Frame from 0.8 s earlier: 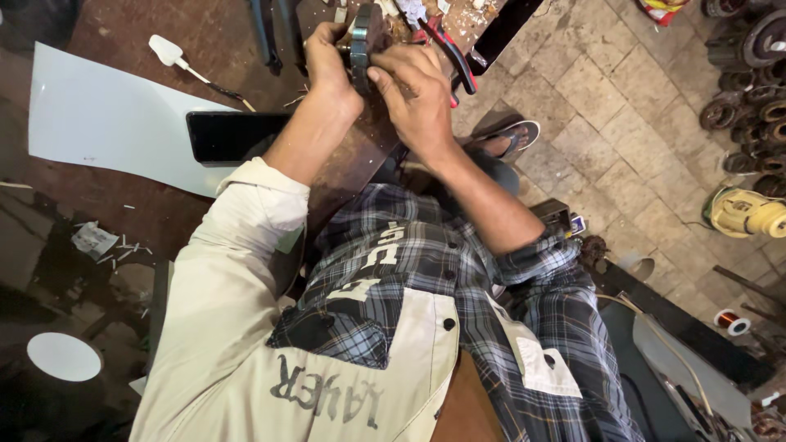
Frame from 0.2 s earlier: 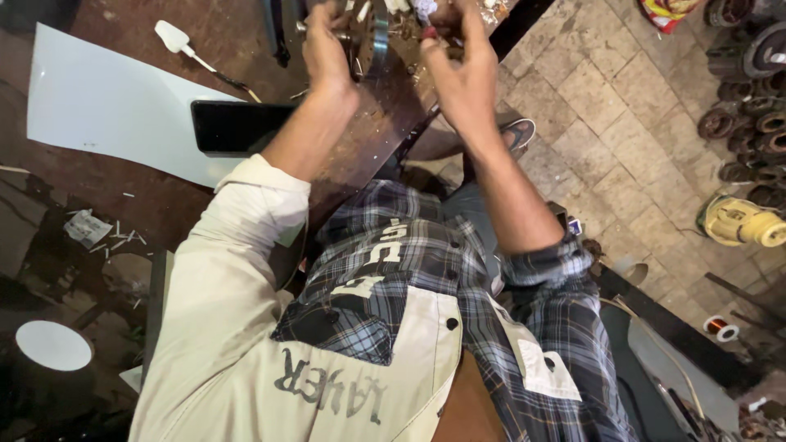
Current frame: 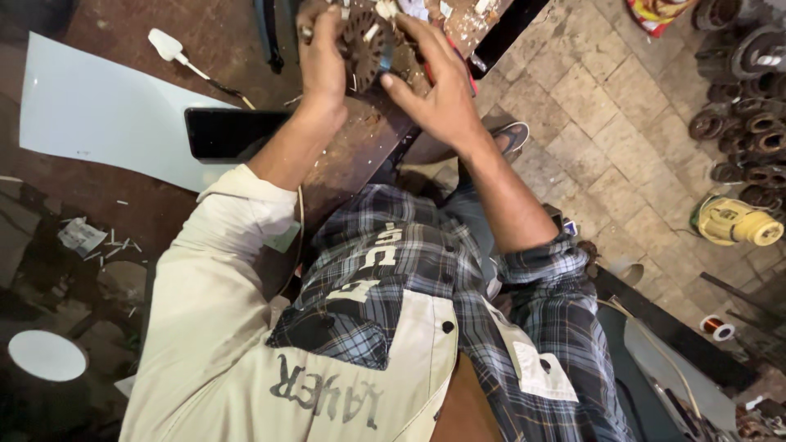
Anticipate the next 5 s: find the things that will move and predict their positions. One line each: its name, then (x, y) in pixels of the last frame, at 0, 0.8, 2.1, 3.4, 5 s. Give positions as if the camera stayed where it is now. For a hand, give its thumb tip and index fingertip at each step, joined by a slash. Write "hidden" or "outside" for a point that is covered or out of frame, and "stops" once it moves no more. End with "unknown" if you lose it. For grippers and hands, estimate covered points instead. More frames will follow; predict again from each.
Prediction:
round slotted metal stator core: (365, 47) (363, 39) (387, 40) (366, 45) (370, 59)
left hand: (326, 9)/(333, 4) (339, 5)/outside (370, 41)/(350, 10) (344, 22)/(360, 14) unknown
right hand: (386, 74)/(408, 4) (369, 112)/(366, 73) (384, 79)/(408, 35) (393, 27)/(407, 11) (397, 63)/(404, 26)

